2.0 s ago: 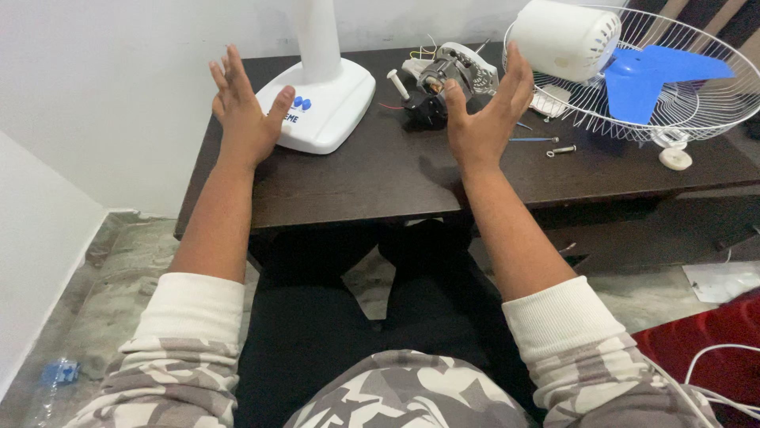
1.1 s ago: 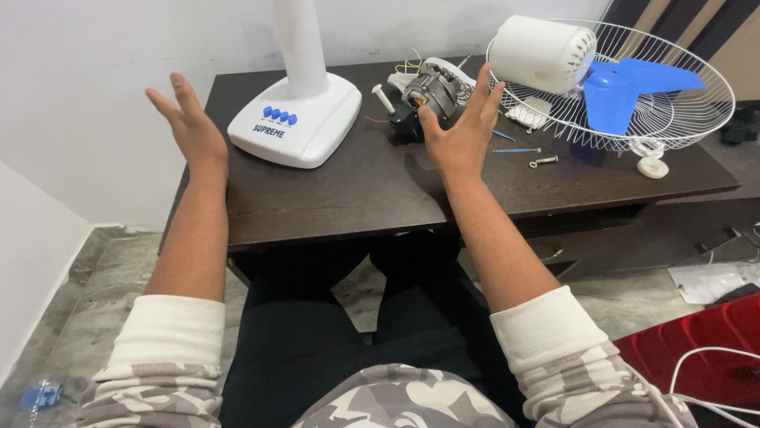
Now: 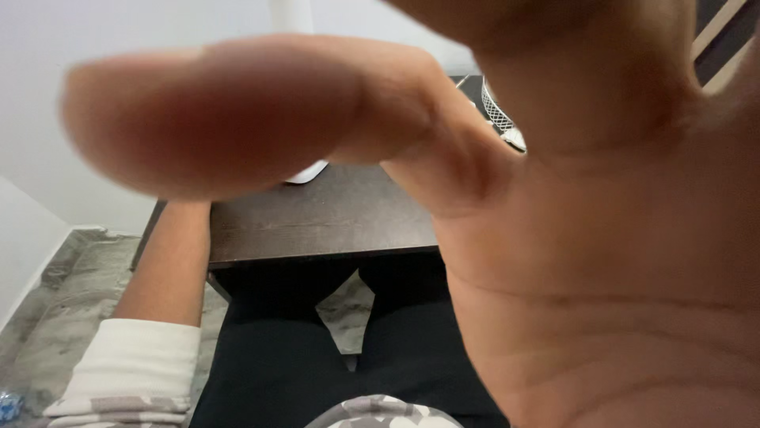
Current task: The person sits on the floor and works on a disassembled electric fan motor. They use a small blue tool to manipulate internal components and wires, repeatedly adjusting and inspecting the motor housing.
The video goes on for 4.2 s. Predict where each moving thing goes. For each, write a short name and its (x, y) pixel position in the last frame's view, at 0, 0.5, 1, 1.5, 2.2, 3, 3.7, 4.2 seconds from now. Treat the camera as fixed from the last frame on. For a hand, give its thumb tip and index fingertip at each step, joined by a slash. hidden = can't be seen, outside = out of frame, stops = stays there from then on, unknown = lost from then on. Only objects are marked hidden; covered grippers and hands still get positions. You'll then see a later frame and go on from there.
left hand: (155, 79)/(131, 81) (176, 87)/(148, 78) (181, 80)/(158, 79) (213, 106)/(178, 101) (262, 130)/(224, 113) (282, 149)/(261, 117) (274, 142)/(262, 127) (279, 142)/(260, 119)
right hand: (364, 142)/outside (439, 52)/outside (250, 115)/outside (339, 178)/(342, 141) (365, 168)/(368, 171) (371, 179)/(364, 170) (376, 172)/(370, 166) (401, 160)/(435, 123)

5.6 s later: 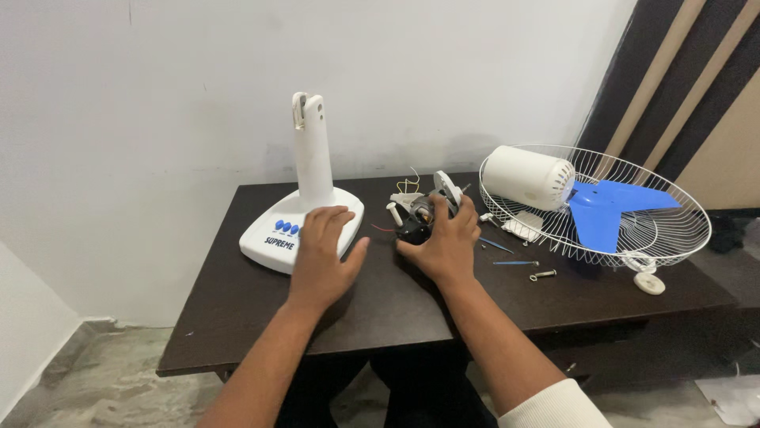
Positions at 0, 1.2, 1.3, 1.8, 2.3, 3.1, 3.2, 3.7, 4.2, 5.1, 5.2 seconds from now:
metal fan motor with wires: (422, 216) (373, 219) (371, 219) (383, 217) (389, 223) (389, 224) (392, 228) (397, 231) stops
round white perforated motor cover: (449, 191) (396, 190) (393, 190) (407, 188) (447, 194) (437, 211) stops
white oscillation knob pin with gear: (395, 214) (350, 248) (345, 247) (350, 249) (354, 249) (347, 244) (351, 246) (370, 251) (377, 247) (360, 238) (362, 240)
left hand: (365, 244)/(351, 217) (386, 236)/(366, 207) (387, 236)/(364, 198) (392, 238)/(368, 197) (397, 244)/(376, 204) (389, 236)/(372, 216) (390, 237)/(375, 217) (397, 240)/(374, 213) (401, 245)/(377, 220) (383, 240)/(376, 219) (381, 244)/(376, 220)
right hand: (401, 245)/(435, 197) (372, 282)/(394, 219) (384, 263)/(398, 213) (430, 215)/(438, 194) (456, 216)/(479, 197) (410, 228)/(432, 189) (399, 235)/(417, 192) (402, 232)/(412, 210) (405, 229)/(418, 213) (500, 239)/(500, 230) (508, 243)/(508, 237)

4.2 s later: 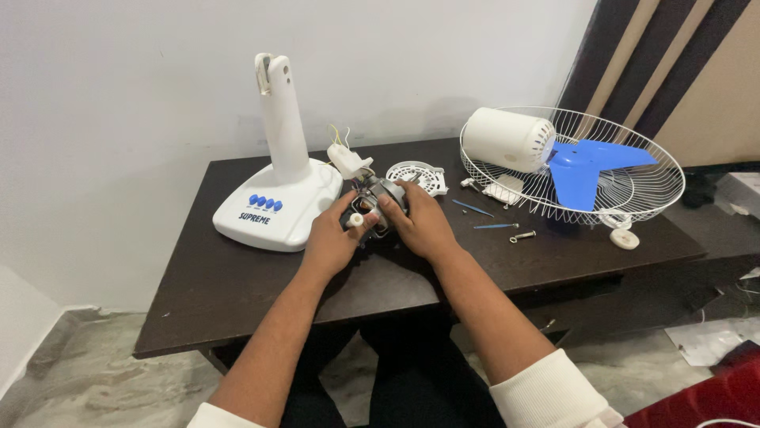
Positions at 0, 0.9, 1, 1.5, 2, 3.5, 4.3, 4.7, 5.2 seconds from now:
small blue screwdriver: (471, 207) (471, 207) (471, 207) (464, 204) (444, 195) (358, 246) (352, 247) (357, 250) (386, 256)
white oscillation knob pin with gear: (356, 220) (339, 212) (341, 214) (342, 217) (347, 209) (357, 231) (363, 223) (369, 226) (381, 237)
left hand: (379, 217)/(355, 193) (361, 213)/(353, 192) (360, 217)/(353, 193) (365, 218)/(361, 191) (354, 216)/(361, 186) (356, 259)/(364, 205) (350, 251)/(362, 219) (351, 254)/(367, 225) (358, 259)/(375, 229)
right hand: (382, 200)/(397, 183) (480, 205)/(480, 196) (488, 209)/(488, 202) (486, 207)/(482, 207) (454, 212)/(453, 218) (378, 259)/(378, 249) (380, 254)/(382, 249) (380, 253)/(384, 249) (391, 258)/(394, 251)

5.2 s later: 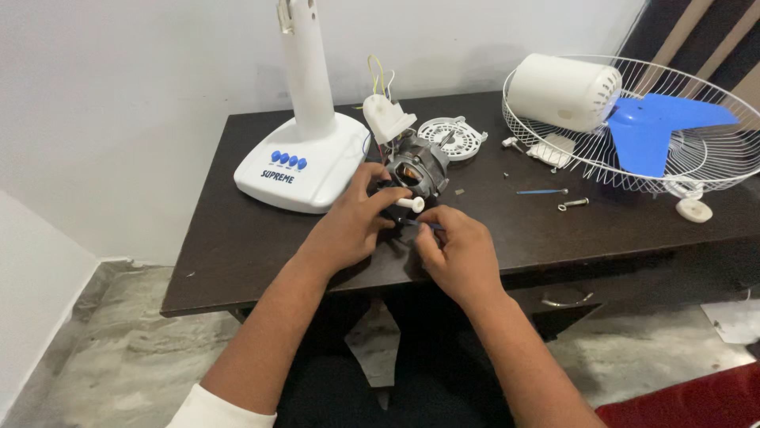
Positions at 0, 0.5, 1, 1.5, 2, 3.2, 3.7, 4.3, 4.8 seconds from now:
small blue screwdriver: (425, 225) (414, 225) (421, 221) (415, 217) (425, 224) (421, 224) (427, 225) (422, 226) (425, 241)
white oscillation knob pin with gear: (411, 203) (418, 207) (421, 200) (421, 191) (429, 201) (427, 201) (428, 201) (429, 204) (428, 208)
left hand: (385, 227)/(406, 195) (390, 224)/(408, 194) (396, 222)/(407, 190) (391, 212)/(403, 180) (405, 226)/(401, 183) stops
right hand: (422, 227)/(425, 219) (418, 234)/(416, 224) (425, 226)/(431, 230) (429, 226)/(428, 215) (442, 213)/(437, 218) (438, 227)/(440, 229) (439, 236)/(439, 220) (437, 226)/(440, 228) (434, 250)/(430, 235)

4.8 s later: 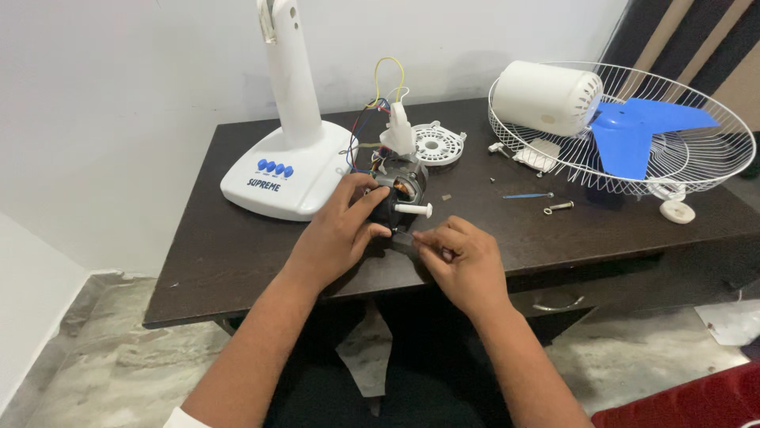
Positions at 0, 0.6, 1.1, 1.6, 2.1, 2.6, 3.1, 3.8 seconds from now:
right hand: (422, 251)/(418, 237) (400, 239)/(406, 230) (399, 236)/(404, 224) (402, 235)/(408, 228) (400, 234)/(407, 227) (402, 236)/(406, 226) (405, 232)/(410, 228) (400, 232)/(407, 233)

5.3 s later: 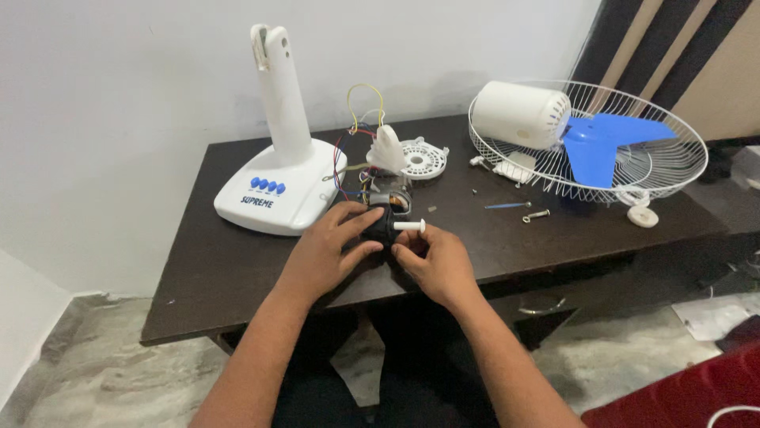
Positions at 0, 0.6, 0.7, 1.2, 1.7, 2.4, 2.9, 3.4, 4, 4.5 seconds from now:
metal fan motor with wires: (387, 200) (388, 198) (386, 196) (387, 204) (387, 205) (378, 217) (353, 284) (368, 261) (383, 211) (370, 220)
white oscillation knob pin with gear: (408, 226) (408, 224) (407, 226) (404, 230) (405, 232) (395, 250) (393, 283) (391, 310) (408, 244) (465, 207)
left hand: (379, 248)/(380, 208) (378, 247)/(379, 207) (377, 249)/(378, 208) (377, 250)/(378, 211) (375, 254)/(378, 215) (366, 271)/(365, 230) (333, 305)/(330, 297) (353, 297)/(347, 274) (377, 268)/(378, 227) (365, 271)/(362, 233)
right hand: (396, 248)/(403, 244) (401, 247)/(405, 244) (405, 246)/(410, 244) (453, 212)/(452, 202) (487, 193)/(497, 184) (523, 212)/(539, 190) (510, 222)/(529, 191) (496, 242)/(500, 217) (445, 247)/(442, 226) (483, 224)/(485, 215)

